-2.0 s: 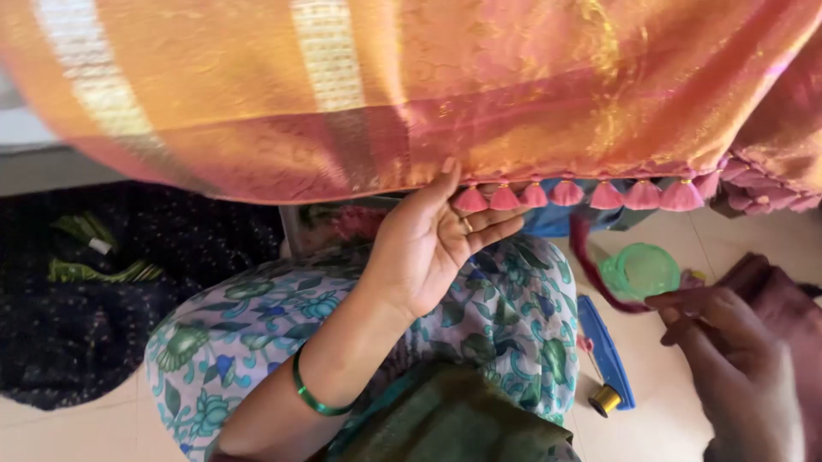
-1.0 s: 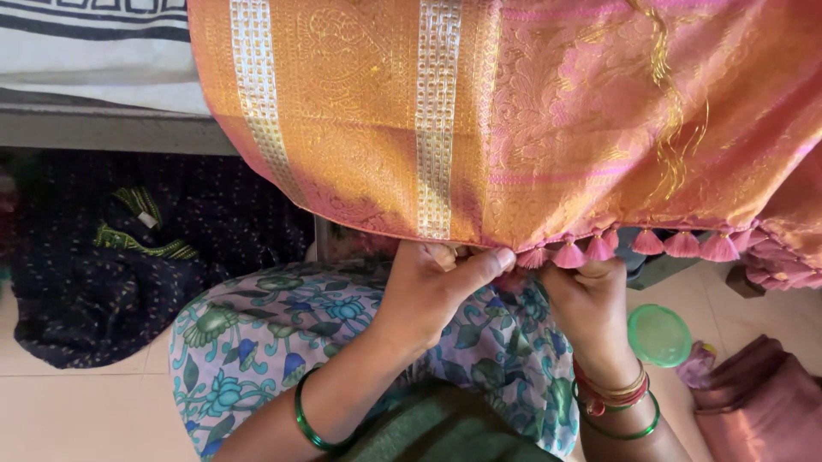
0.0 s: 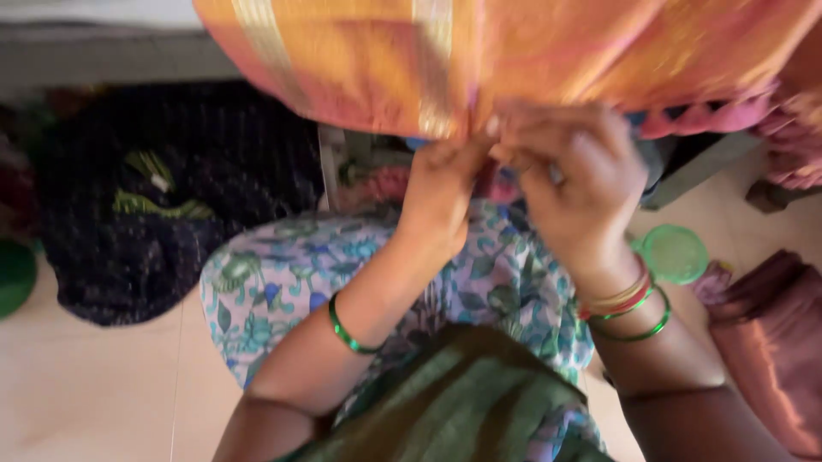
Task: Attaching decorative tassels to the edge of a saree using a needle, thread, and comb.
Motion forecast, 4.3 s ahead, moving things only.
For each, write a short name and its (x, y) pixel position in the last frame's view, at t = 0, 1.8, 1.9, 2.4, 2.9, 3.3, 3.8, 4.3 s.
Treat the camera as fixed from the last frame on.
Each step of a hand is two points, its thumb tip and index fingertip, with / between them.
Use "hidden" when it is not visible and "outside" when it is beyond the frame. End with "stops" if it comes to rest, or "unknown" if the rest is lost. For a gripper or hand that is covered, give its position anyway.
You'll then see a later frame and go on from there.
orange and pink silk saree: (501, 51) outside outside (539, 54) (477, 62) (488, 52) (540, 38) (578, 75)
pink tassel thread bundle: hidden (555, 232) (504, 233) (541, 187) (520, 218) (517, 203) (494, 203) (507, 189)
dark dotted garment with green neckline: (161, 199) (161, 199) (161, 199) (161, 199) (196, 206) (206, 219) (159, 263) (187, 221)
left hand: (494, 127)/(508, 152) (512, 157)/(523, 143) (512, 168)/(521, 160) (527, 185)/(533, 182) (252, 259)/(255, 231) (269, 284)/(261, 281) (205, 302)/(203, 298) (505, 153)/(508, 130)
right hand: (508, 136)/(512, 134) (618, 364)/(584, 360) (552, 316)/(523, 317) (560, 155)/(570, 133) (554, 171)/(541, 190) (566, 158)/(555, 167) (535, 168)/(518, 169) (522, 192)/(506, 201)

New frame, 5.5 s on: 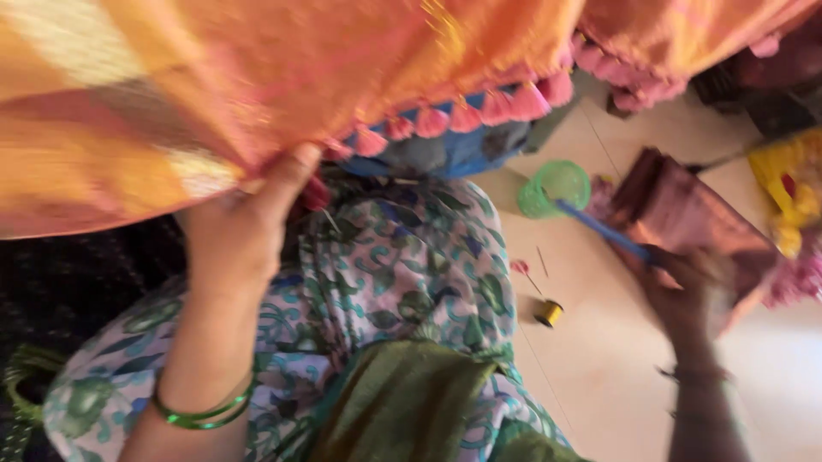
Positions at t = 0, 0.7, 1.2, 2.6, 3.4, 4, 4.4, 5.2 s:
orange and pink silk saree: (321, 71) (289, 27) (269, 31) (246, 55) (271, 32) (277, 32) (295, 31) (272, 31)
pink tassel thread bundle: (313, 190) (311, 248) (296, 235) (316, 222) (327, 188) (337, 229) (346, 200) (331, 234)
blue plastic comb: (614, 236) (422, 181) (420, 228) (385, 351) stops
left hand: (301, 150)/(289, 119) (315, 173)/(325, 198) (293, 173)/(312, 191) (328, 215)/(352, 213) (321, 193)/(318, 186) (327, 180)/(344, 179) (342, 216)/(334, 205) (330, 189)/(343, 198)
right hand: (650, 257)/(653, 251) (382, 234)/(316, 228) (383, 242)/(318, 248) (347, 174)/(320, 167) (349, 169)/(334, 136) (353, 199)/(344, 202) (356, 166)/(355, 140) (371, 157)/(368, 147)

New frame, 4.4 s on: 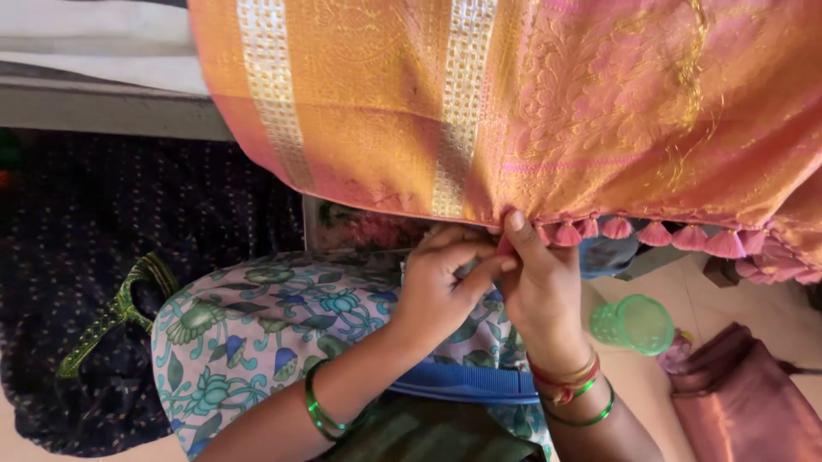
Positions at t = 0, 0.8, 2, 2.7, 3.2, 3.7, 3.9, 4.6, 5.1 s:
orange and pink silk saree: (533, 109) (521, 105) (504, 117) (506, 112) (498, 117) (508, 118) (512, 119) (540, 118) (562, 100)
pink tassel thread bundle: (505, 246) (487, 269) (488, 269) (466, 271) (479, 255) (484, 256) (485, 258) (452, 284) (487, 223)
left hand: (502, 259)/(497, 247) (505, 235)/(507, 244) (496, 235)/(504, 242) (487, 219)/(504, 231) (486, 224)/(499, 237) (493, 226)/(503, 240) (493, 227)/(510, 239) (500, 265)/(491, 276) (477, 232)/(487, 222)
right hand: (524, 223)/(528, 201) (550, 223)/(549, 215) (535, 286)/(523, 279) (769, 321)/(737, 301) (550, 294)/(553, 270) (494, 304)/(522, 277) (492, 309)/(511, 286) (543, 231)/(538, 221) (479, 212)/(463, 196)

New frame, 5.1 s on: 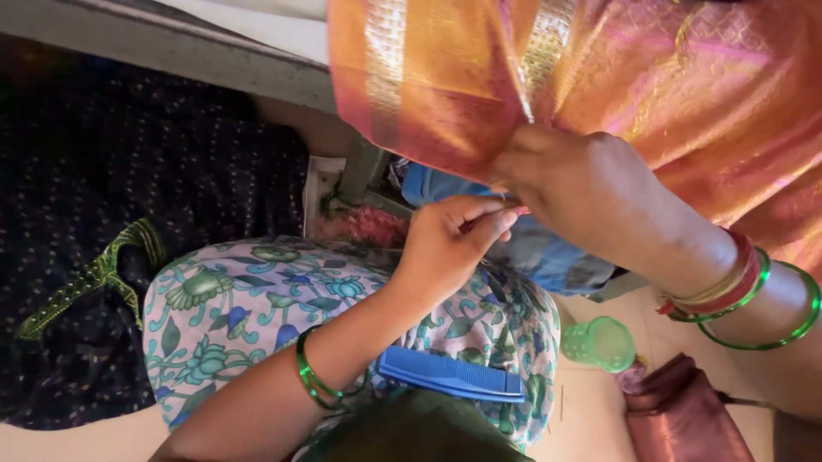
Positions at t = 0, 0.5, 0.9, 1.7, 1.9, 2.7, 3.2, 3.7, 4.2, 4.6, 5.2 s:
orange and pink silk saree: (604, 96) (596, 91) (592, 102) (613, 103) (587, 105) (596, 97) (563, 109) (551, 98) stops
pink tassel thread bundle: (518, 210) (529, 225) (517, 234) (493, 251) (486, 255) hidden hidden (523, 213) (501, 237) (496, 230) hidden
left hand: (508, 218)/(517, 210) (522, 226)/(522, 221) (516, 228)/(521, 225) (532, 231)/(537, 225) (515, 228)/(519, 228) (506, 232)/(517, 216) (519, 221)/(521, 216) (513, 224)/(503, 216) (502, 222)/(497, 223) (520, 233)/(517, 222) (528, 236)/(525, 225)
right hand: (517, 196)/(503, 180) (573, 189)/(572, 164) (569, 249)/(558, 234) (572, 194)/(569, 177) (549, 237)/(553, 220) (540, 195)/(528, 190) (548, 214)/(550, 208) (534, 209)/(528, 214) (532, 207)/(532, 210) (534, 205)/(543, 200) (579, 212)/(568, 199)

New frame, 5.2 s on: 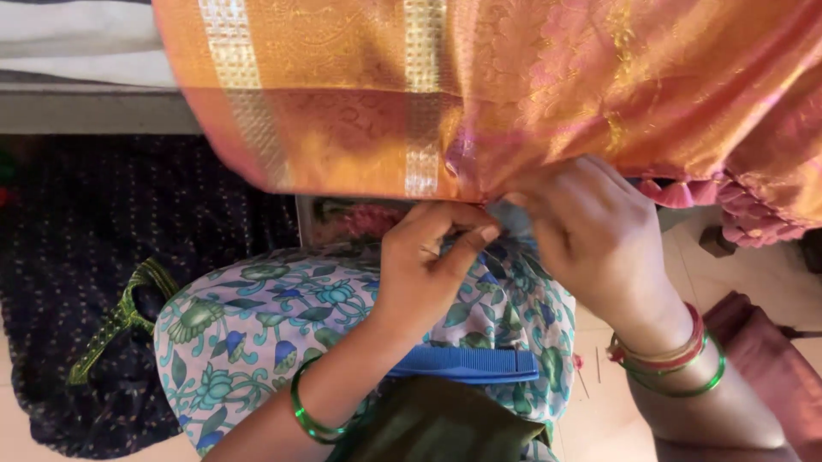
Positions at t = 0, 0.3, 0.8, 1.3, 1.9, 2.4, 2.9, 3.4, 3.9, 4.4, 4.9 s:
orange and pink silk saree: (501, 90) (488, 91) (489, 92) (501, 95) (494, 96) (490, 106) (489, 99) stops
thin gold thread strand: hidden hidden hidden hidden (498, 220) (476, 220) (492, 213) (480, 218) hidden hidden hidden
left hand: (491, 233)/(487, 222) (477, 221)/(474, 221) (483, 230)/(478, 225) (490, 247)/(492, 234) (472, 229)/(483, 199) (455, 225)/(451, 224) (453, 220)/(477, 193) (463, 212)/(450, 215) (469, 202)/(467, 204) (487, 220)/(477, 218) (488, 225)/(478, 213)
right hand: (537, 204)/(522, 192) (499, 220)/(488, 206) (505, 228)/(507, 210) (512, 220)/(518, 213) (525, 231)/(519, 222) (514, 227)/(504, 215) (521, 231)/(511, 219) (527, 232)/(496, 213) (530, 230)/(516, 210) (511, 209)/(513, 191) (509, 217)/(507, 200)

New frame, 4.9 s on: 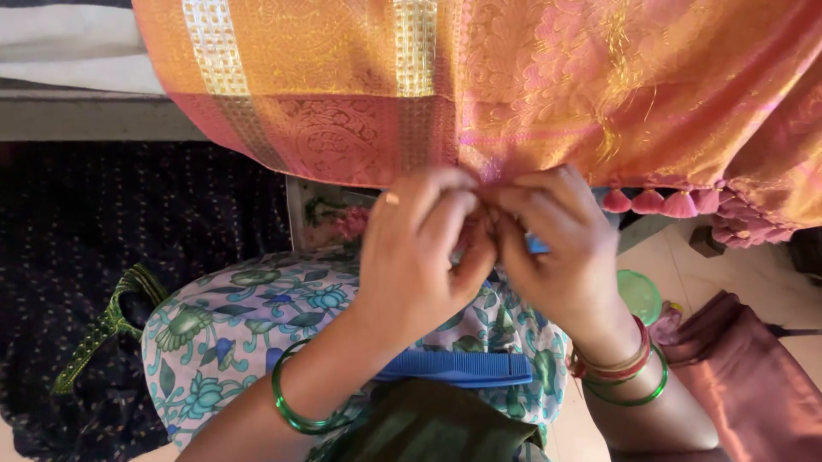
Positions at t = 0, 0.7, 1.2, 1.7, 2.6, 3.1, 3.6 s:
orange and pink silk saree: (482, 90) (479, 106) (462, 110) (500, 153) (728, 81) stops
pink tassel thread bundle: (466, 232) (466, 232) (466, 232) (510, 198) (602, 194) (591, 200) (609, 274)
thin gold thread strand: hidden (516, 217) (466, 221) (482, 204) (508, 185) hidden hidden
left hand: (481, 220)/(471, 208) (452, 206)/(443, 211) (426, 212)/(418, 215) (472, 232)/(473, 224) (491, 207)/(491, 202) (537, 235)/(533, 234) (524, 259)/(525, 252)
right hand: (504, 212)/(500, 194) (536, 213)/(546, 211) (504, 226)/(512, 222) (530, 286)/(522, 279) (469, 331)/(476, 313) unknown

